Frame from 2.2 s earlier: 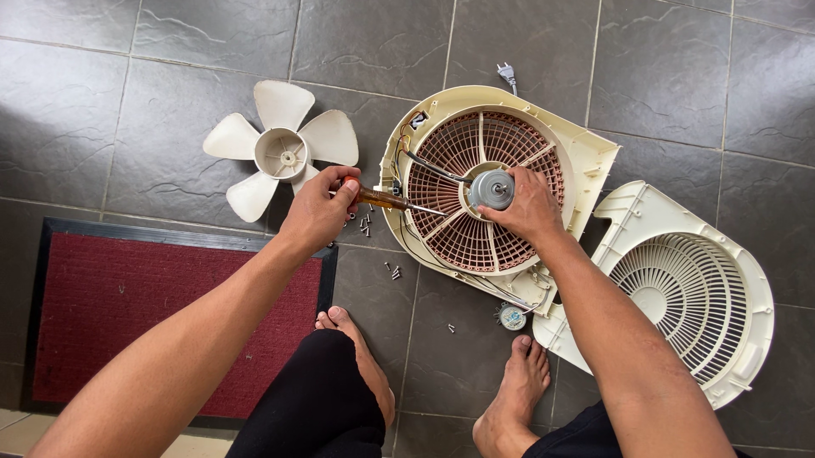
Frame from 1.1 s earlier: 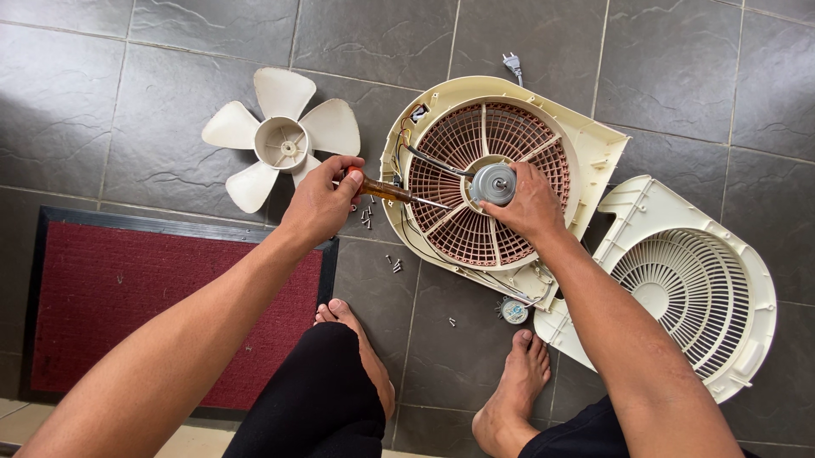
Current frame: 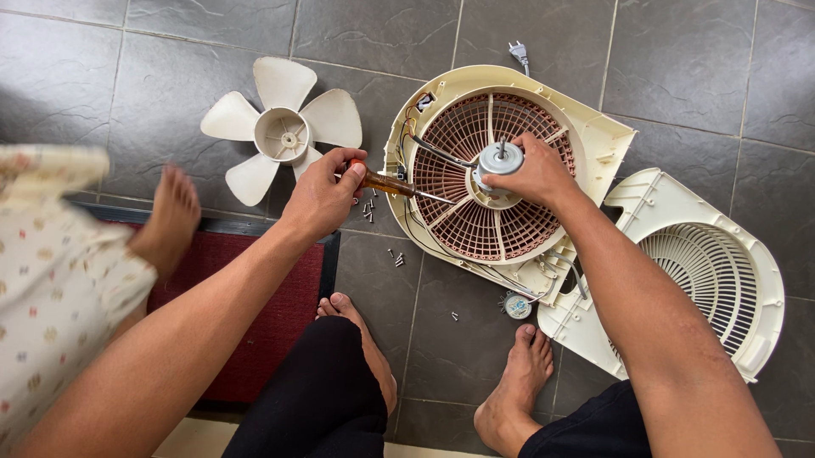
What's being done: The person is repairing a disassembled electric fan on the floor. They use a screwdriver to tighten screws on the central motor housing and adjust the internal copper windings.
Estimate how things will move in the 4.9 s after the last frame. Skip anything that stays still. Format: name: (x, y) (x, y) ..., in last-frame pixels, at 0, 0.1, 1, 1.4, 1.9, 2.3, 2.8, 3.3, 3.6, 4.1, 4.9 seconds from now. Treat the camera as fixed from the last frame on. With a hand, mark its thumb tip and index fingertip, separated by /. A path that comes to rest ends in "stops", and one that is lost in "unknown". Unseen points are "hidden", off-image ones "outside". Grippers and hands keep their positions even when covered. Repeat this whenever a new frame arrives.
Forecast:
gray metal fan motor with shaft: (499, 163) (495, 160) (490, 166) (490, 166) (491, 169) (483, 168) (485, 169) (486, 169) (485, 169) (484, 162) (492, 167)
right hand: (484, 183)/(513, 152) (483, 178)/(513, 148) (470, 153)/(497, 160) (471, 155)/(497, 160) (468, 160)/(502, 156) (461, 169)/(490, 153) (462, 170)/(491, 153) (461, 171)/(493, 155) (462, 172)/(492, 153) (463, 172)/(493, 156) (476, 191)/(505, 154)

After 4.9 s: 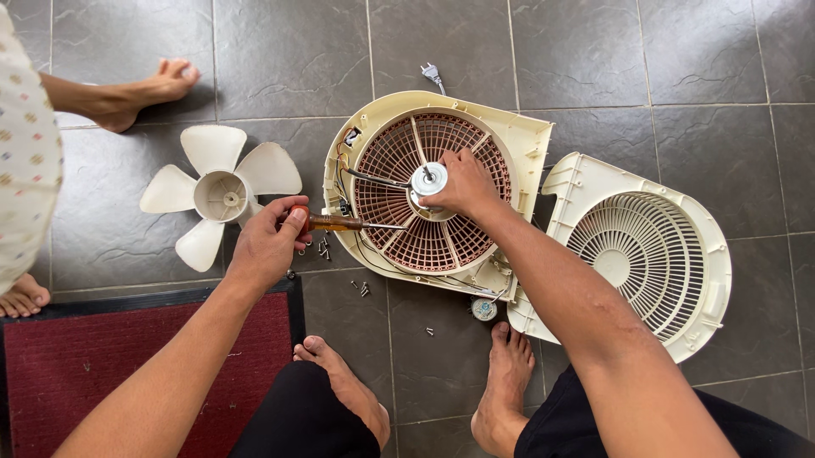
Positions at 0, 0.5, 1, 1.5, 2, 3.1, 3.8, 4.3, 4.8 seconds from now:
screwdriver with amber handle: (344, 223) (343, 221) (342, 221) (347, 220) (349, 220) (353, 234) (549, 225) (538, 232) (532, 235)
left hand: (300, 210)/(306, 200) (302, 208)/(308, 199) (299, 207)/(306, 198) (305, 206)/(311, 197) (310, 206)/(315, 196) (346, 228)/(332, 218) (548, 241)/(553, 212) (535, 240)/(538, 217) (531, 238)/(534, 214)
right hand: (422, 207)/(443, 166) (426, 215)/(447, 173) (429, 215)/(448, 171) (429, 216)/(450, 168) (432, 218)/(457, 181) (532, 288)/(533, 277) (526, 234)/(532, 223) (513, 232)/(517, 226) (511, 231)/(514, 226)

